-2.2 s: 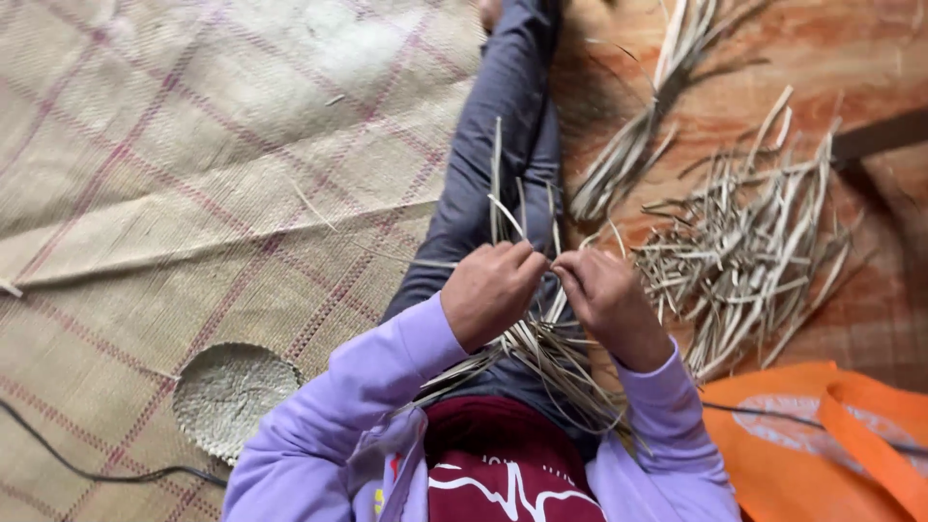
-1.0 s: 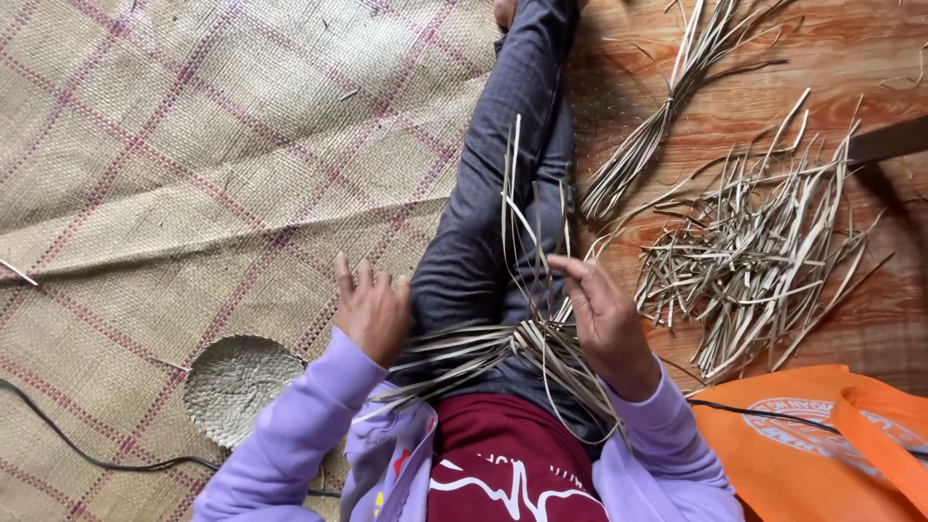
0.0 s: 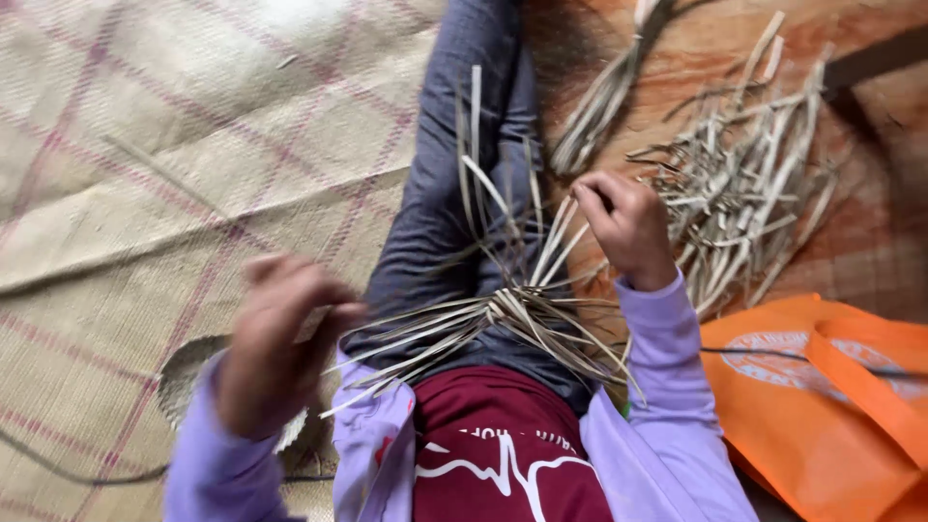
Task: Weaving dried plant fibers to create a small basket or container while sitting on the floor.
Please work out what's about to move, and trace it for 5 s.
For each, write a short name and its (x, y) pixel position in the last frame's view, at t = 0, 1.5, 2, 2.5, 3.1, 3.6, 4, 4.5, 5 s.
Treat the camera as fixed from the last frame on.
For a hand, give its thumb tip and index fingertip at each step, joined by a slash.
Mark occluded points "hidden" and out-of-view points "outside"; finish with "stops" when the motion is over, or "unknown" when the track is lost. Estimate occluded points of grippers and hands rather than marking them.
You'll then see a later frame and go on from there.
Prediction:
partly woven fiber basket with loose strands: (508, 304) (508, 304) (508, 304) (508, 304) (505, 268) (504, 271) (514, 277) (499, 282) (495, 283)
flat dried fiber strip: (577, 199) (579, 331) (577, 212) (522, 299) hidden hidden hidden hidden hidden
left hand: (366, 307)/(360, 314) (540, 307)/(550, 293) (366, 216)/(360, 220) (499, 299)/(486, 289) (476, 283)/(481, 265) (493, 291)/(488, 293) (482, 300)/(480, 302) (485, 305)/(483, 304) (485, 306)/(486, 308)
right hand: (580, 191)/(577, 194) (609, 376)/(609, 354) (823, 200)/(854, 204) (539, 293)/(543, 285) (517, 282)/(524, 283) (509, 286)/(517, 289) (642, 230)/(661, 230) (500, 313)/(495, 300) (504, 311)/(498, 300)

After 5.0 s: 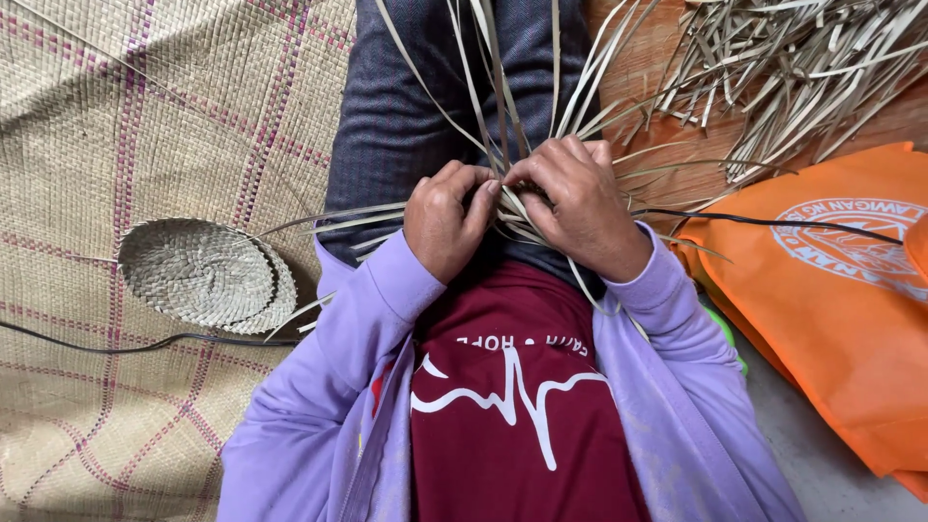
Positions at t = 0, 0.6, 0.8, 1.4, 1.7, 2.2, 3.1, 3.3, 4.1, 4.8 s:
partly woven fiber basket with loose strands: (508, 196) (507, 195) (508, 196) (521, 202) (516, 199) (548, 184) (593, 156) (601, 159) (560, 171) (548, 173)
left hand: (493, 185)/(494, 185) (495, 184)/(503, 181) (500, 184)/(504, 182) (504, 185)/(501, 186) (503, 187)/(501, 192) (511, 181)/(511, 189) (520, 164)/(514, 162) (522, 165)/(517, 167) (501, 155)/(498, 156) (488, 160)/(475, 158)
right hand: (517, 192)/(510, 179) (509, 194)/(503, 194) (514, 195)/(509, 197) (523, 179)/(530, 173) (518, 190)/(529, 195) (517, 221)/(528, 209) (612, 189)/(602, 190) (558, 183)/(549, 181) (536, 166)/(529, 161) (522, 168)/(510, 153)

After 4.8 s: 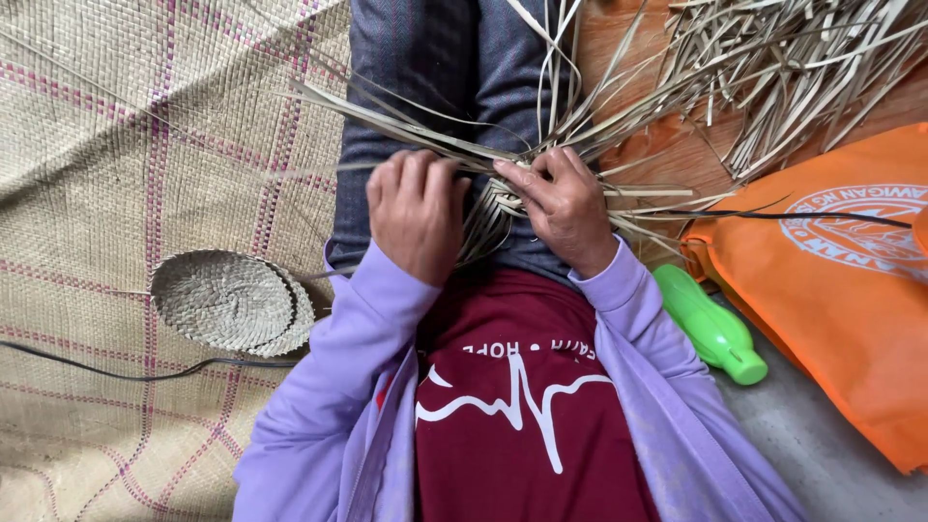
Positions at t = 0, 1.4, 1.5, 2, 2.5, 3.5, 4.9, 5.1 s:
partly woven fiber basket with loose strands: (502, 186) (525, 180) (522, 180) (517, 183) (511, 190) (514, 188) (525, 193) (523, 195)
left hand: (472, 173)/(460, 171) (508, 186)/(505, 191) (505, 182)/(501, 191) (507, 179)/(502, 186) (498, 190)/(496, 188) (498, 192)/(502, 191) (506, 202)/(506, 196) (507, 202)/(508, 195)
right hand: (509, 177)/(496, 163) (545, 174)/(546, 170) (542, 174)/(543, 169) (526, 186)/(541, 163) (525, 193)/(524, 176) (511, 220)/(502, 221) (531, 201)/(544, 205) (527, 208)/(534, 206)

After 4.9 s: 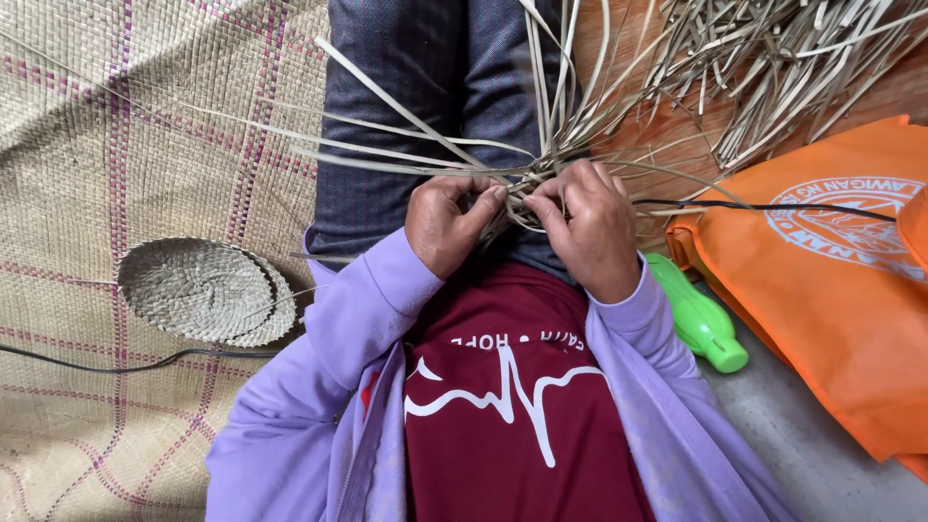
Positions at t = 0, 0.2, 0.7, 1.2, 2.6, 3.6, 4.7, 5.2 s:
left hand: (502, 197)/(502, 191) (503, 197)/(504, 190) (503, 196)/(504, 190) (507, 193)/(500, 192) (521, 193)/(519, 193) (515, 199)/(515, 193) (514, 192)/(511, 192) (509, 189)/(510, 193)
right hand: (528, 196)/(541, 201) (523, 204)/(531, 202) (509, 215)/(517, 214) (529, 191)/(518, 184) (520, 216)/(527, 221) (528, 210)/(534, 209) (532, 232)/(518, 224) (546, 201)/(553, 205)

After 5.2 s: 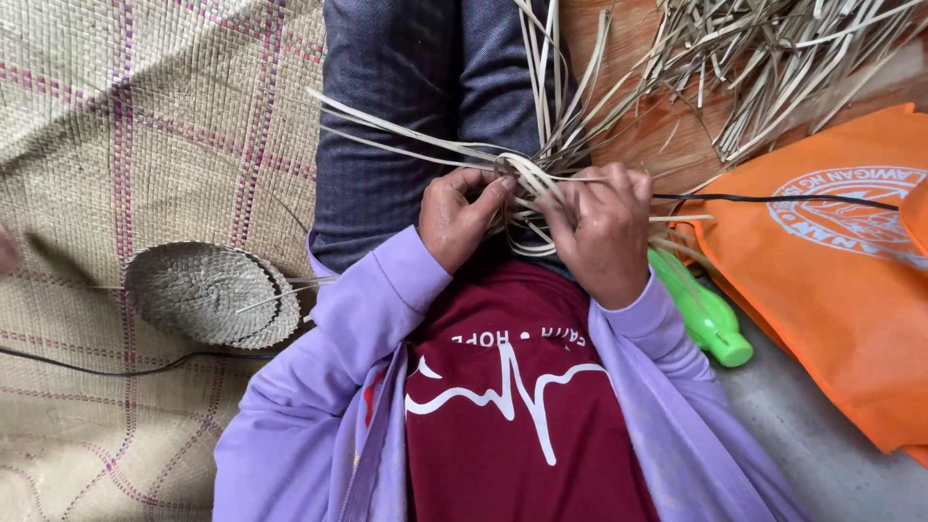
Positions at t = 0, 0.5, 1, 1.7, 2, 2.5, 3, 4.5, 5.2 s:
partly woven fiber basket with loose strands: (525, 186) (534, 192) (546, 161) (519, 177) (514, 174) (509, 177) (496, 182) (503, 183) (513, 180)
left hand: (509, 188)/(509, 192) (517, 187)/(506, 192) (531, 177)/(521, 179) (521, 175)/(510, 166) (505, 179)/(510, 165) (501, 154)/(500, 182) (488, 177)/(485, 174) (497, 186)/(496, 184) (489, 187)/(492, 183)
right hand: (545, 199)/(552, 202) (544, 247)/(557, 249) (688, 321)/(641, 249) (513, 191)/(517, 167) (507, 186)/(513, 165) (509, 192)/(514, 159) (509, 188)/(503, 163) (503, 190)/(510, 183) (522, 211)/(506, 205)

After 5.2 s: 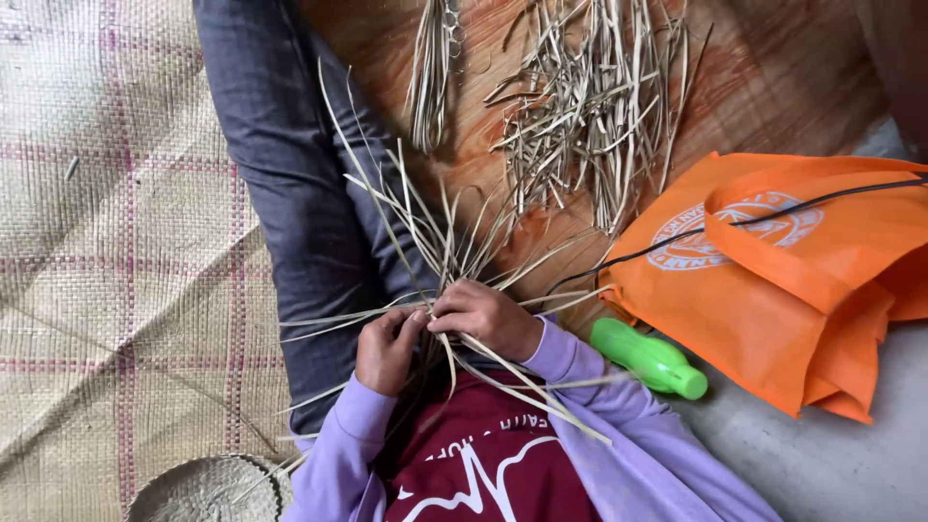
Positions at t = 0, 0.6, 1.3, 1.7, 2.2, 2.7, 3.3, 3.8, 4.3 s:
left hand: (425, 318)/(428, 315) (428, 319)/(426, 314) (432, 314)/(432, 325) (435, 308)/(436, 314) (440, 311)/(439, 319) (448, 313)/(442, 315) (422, 318)/(420, 322) (425, 307)/(407, 316) (432, 309)/(418, 316)
right hand: (439, 327)/(432, 327) (425, 304)/(430, 301) (447, 327)/(445, 326) (452, 317)/(448, 319) (438, 296)/(443, 290) (447, 321)/(439, 300) (441, 325)/(437, 304) (440, 326)/(435, 311) (452, 323)/(454, 308)

